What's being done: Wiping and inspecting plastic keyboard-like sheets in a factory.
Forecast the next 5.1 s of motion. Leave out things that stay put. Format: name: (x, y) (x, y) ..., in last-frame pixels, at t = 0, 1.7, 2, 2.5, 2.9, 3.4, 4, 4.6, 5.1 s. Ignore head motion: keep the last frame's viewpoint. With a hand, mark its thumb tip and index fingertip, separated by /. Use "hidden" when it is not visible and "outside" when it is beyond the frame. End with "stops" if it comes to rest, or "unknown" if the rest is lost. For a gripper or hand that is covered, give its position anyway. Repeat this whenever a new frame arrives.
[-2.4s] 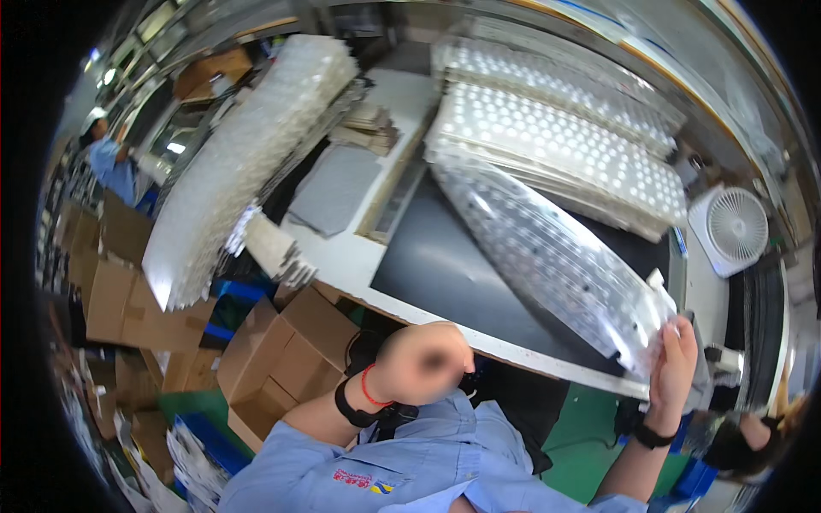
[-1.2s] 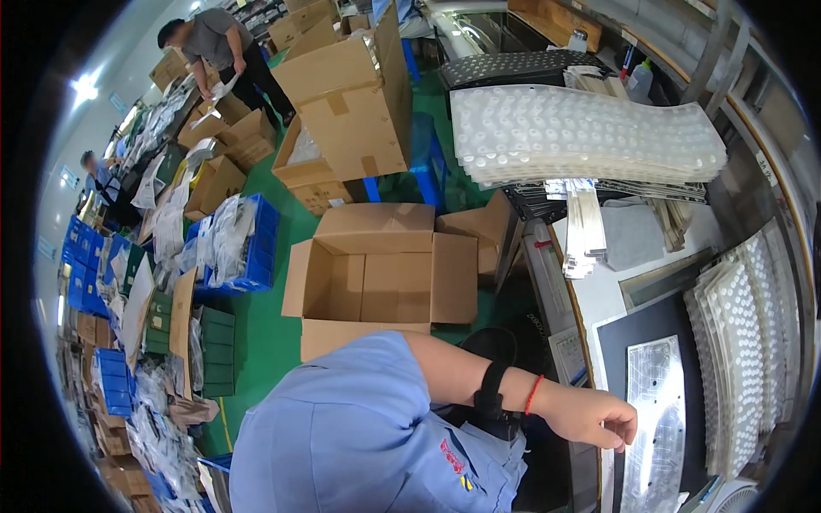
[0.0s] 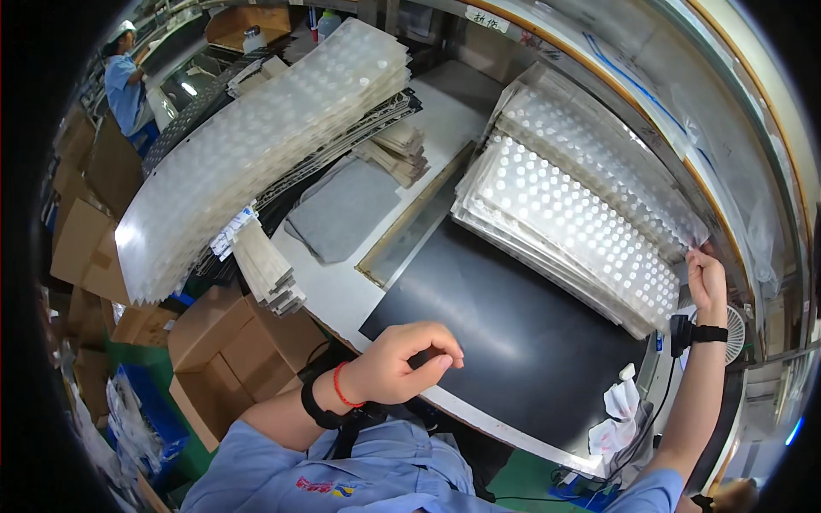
clear dotted keyboard membrane sheet: (580, 224) (580, 224) (572, 224) (578, 281) (460, 347) (456, 349) (440, 343) stops
small white eraser: (627, 372) (627, 372) (627, 372) (627, 372) (627, 372) (627, 372) (627, 372) (656, 371) (536, 402)
left hand: (447, 360)/(456, 358) (431, 349)/(440, 349) (430, 349)/(439, 349) (428, 350)/(436, 352) (437, 373)/(451, 373) (518, 396)/(558, 379) (498, 401)/(513, 396) (496, 402)/(509, 395) (499, 410)/(512, 401)
right hand: (695, 253)/(697, 238) (672, 303)/(675, 297) (654, 298)/(670, 290) (663, 367)/(665, 347) (566, 429)/(559, 408) (553, 423)/(571, 400) (631, 412)/(640, 394) (651, 374)/(660, 359) (534, 415)/(538, 402)

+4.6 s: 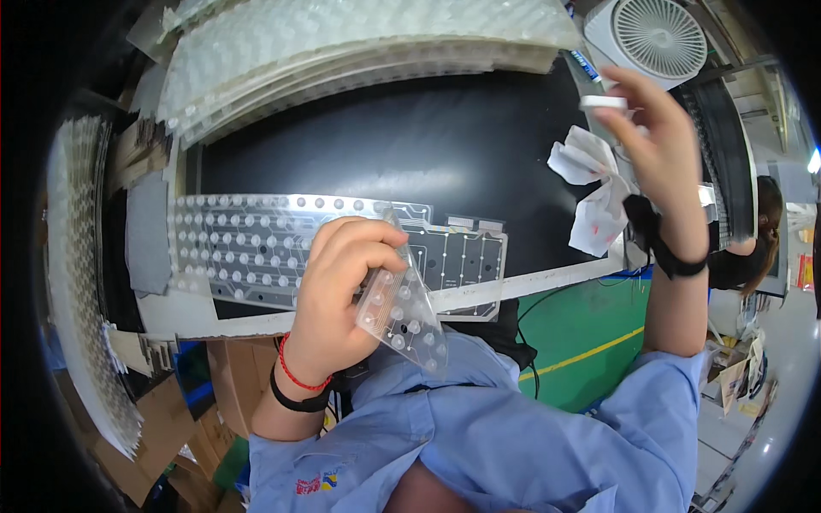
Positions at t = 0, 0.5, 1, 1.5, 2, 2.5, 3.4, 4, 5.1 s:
small white eraser: (603, 103) (452, 241) (459, 242) (515, 248) (500, 242) (455, 253) (522, 254) (483, 257) (529, 119)
left hand: (391, 283)/(393, 265) (404, 288)/(407, 269) (409, 301)/(411, 283) (408, 300)/(408, 283) (402, 298)/(408, 282) unknown
right hand: (600, 111)/(599, 85) (466, 257)/(453, 241) (479, 257)/(470, 241) (524, 260)/(517, 245) (508, 255)/(502, 240) (483, 270)/(469, 252) (536, 267)/(526, 249) (504, 277)/(491, 255) (567, 142)/(579, 89)

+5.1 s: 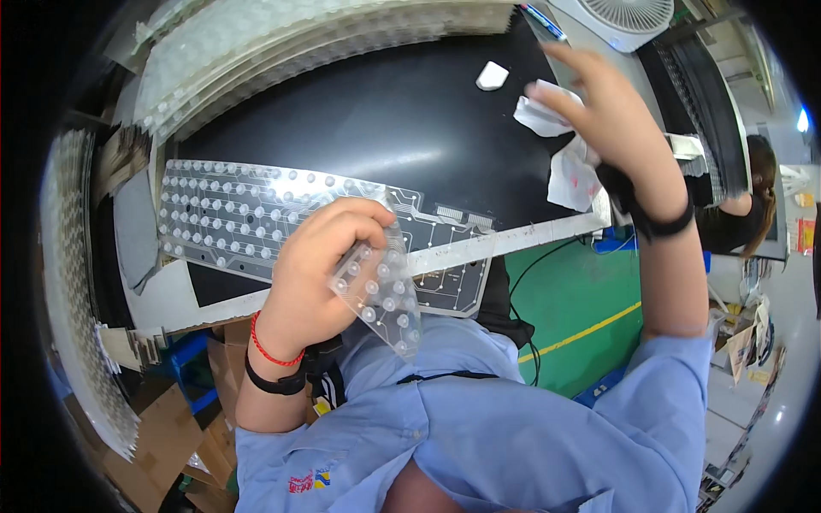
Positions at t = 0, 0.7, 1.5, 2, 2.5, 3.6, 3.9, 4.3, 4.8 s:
clear dotted keyboard membrane sheet: (308, 224) (308, 222) (319, 228) (320, 233) (317, 229) (336, 226) (340, 230) (335, 231) (330, 227)
white cloth with red stains: (564, 144) (524, 145) (583, 231) (616, 261) (561, 230) (547, 162) (555, 171) (551, 198) (557, 179)
left hand: (370, 262)/(372, 246) (376, 263)/(377, 247) (375, 261)/(378, 245) (372, 264)/(369, 245) (357, 258)/(352, 237) (360, 252)/(350, 236) (361, 253)/(365, 237) (358, 253)/(357, 218) (369, 268)/(360, 222)
right hand: (535, 96)/(542, 44) (565, 174)/(556, 167) (621, 232)/(598, 218) (637, 253)/(626, 245) (598, 230)/(589, 222) (587, 177)/(575, 175) (558, 161)/(570, 164) (584, 254)/(584, 253) (553, 250)/(566, 211)

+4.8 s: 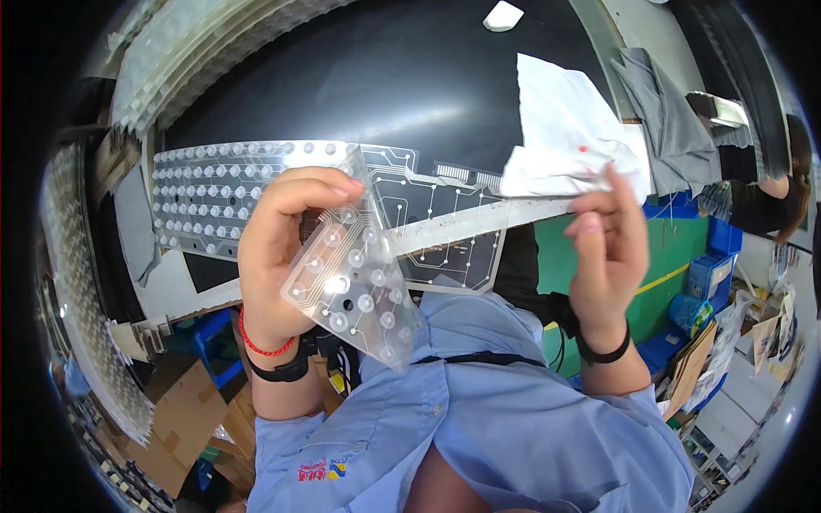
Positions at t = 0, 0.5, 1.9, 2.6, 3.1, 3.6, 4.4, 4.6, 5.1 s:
clear dotted keyboard membrane sheet: (305, 203) (323, 205) (302, 200) (303, 199) hidden hidden hidden hidden hidden
white cloth with red stains: (568, 135) (568, 135) (568, 135) (568, 135) (568, 135) (568, 135) (568, 135) (574, 136) (588, 15)
left hand: (356, 246)/(338, 195) (337, 234)/(335, 157) (349, 238)/(367, 207) (341, 240)/(359, 221) (274, 262)/(268, 265) (294, 239)/(294, 237) (335, 226)/(346, 220) (337, 225)/(348, 219) (342, 223)/(350, 214)
right hand: (579, 219)/(595, 174) (542, 248)/(514, 261) (497, 202)/(489, 130) (499, 202)/(479, 160) unknown

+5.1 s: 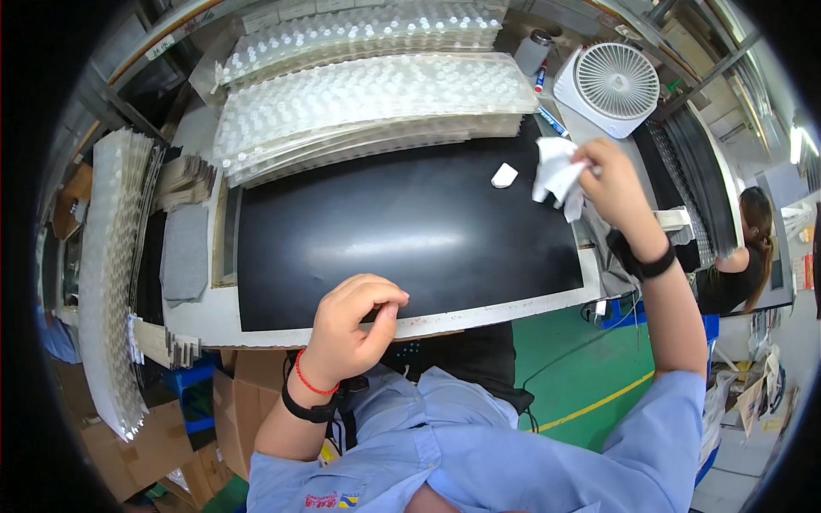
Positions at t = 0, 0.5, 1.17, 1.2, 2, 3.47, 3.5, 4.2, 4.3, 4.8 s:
clear dotted keyboard membrane sheet: (375, 92) (375, 92) (363, 97) (363, 97) (366, 277) (351, 285) stops
small white eraser: (504, 176) (504, 176) (504, 176) (504, 176) (504, 176) (504, 176) (504, 176) (479, 268) (462, 273) (459, 272)
white cloth with red stains: (561, 173) (595, 260) (587, 163) stops
left hand: (390, 305)/(400, 300) (389, 309)/(400, 304) (391, 303)/(402, 300) (392, 304)/(402, 301) (410, 354)/(427, 345) (403, 310)/(424, 264) (404, 310)/(423, 265) (420, 320)/(436, 281) (422, 322)/(438, 283) (423, 325)/(434, 287)
right hand: (585, 170)/(578, 161) (603, 223)/(594, 221) (505, 87)/(527, 81) (506, 86)/(528, 80) (527, 277)/(523, 265) (525, 187)/(531, 162) (521, 177)/(530, 152) (482, 279)/(476, 262) (470, 285)/(463, 269) (473, 286)/(463, 271)

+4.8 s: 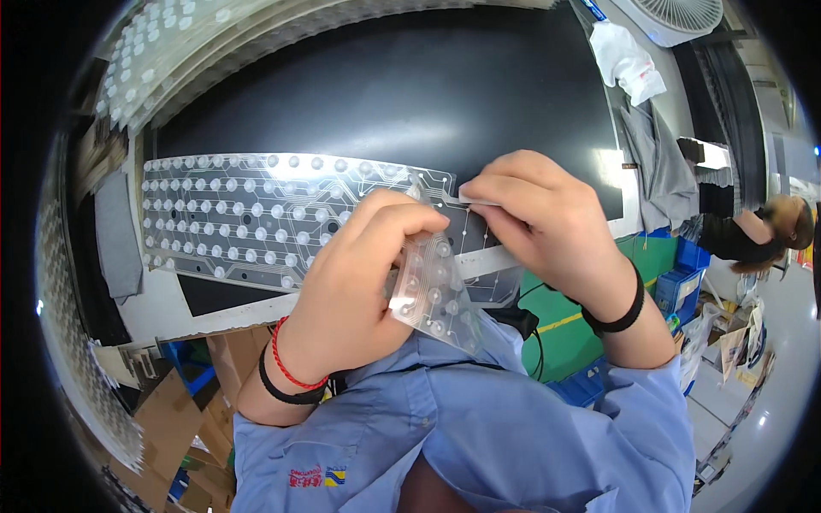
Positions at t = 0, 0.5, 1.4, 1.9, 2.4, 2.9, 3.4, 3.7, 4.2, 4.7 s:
clear dotted keyboard membrane sheet: (321, 222) (328, 225) (338, 225) (340, 226) (353, 225) (353, 226) (342, 228) (335, 229) (333, 228) (328, 226)
small white eraser: (476, 199) (540, 190) (495, 215) (517, 220) (579, 215) (512, 228) (564, 212) (509, 208) (579, 194) (566, 90)
white cloth with red stains: (626, 62) (626, 62) (626, 62) (626, 62) (626, 62) (626, 62) (626, 62) (626, 62) (626, 62) (610, 53)
left hand: (423, 277)/(438, 225) (424, 276)/(443, 226) (420, 279)/(445, 230) (410, 280)/(437, 230) (412, 277)/(446, 229) (402, 275)/(438, 230) (415, 280)/(445, 230) (415, 280)/(442, 230) (424, 285)/(449, 236) (419, 279)/(444, 234)
right hand: (492, 214)/(479, 195) (548, 203)/(540, 184) (511, 226)/(497, 207) (534, 234)/(522, 217) (576, 226)/(573, 207) (523, 242)/(515, 223) (563, 227)/(558, 210) (519, 219)/(510, 204) (582, 202)/(580, 184) (613, 55)/(620, 36)

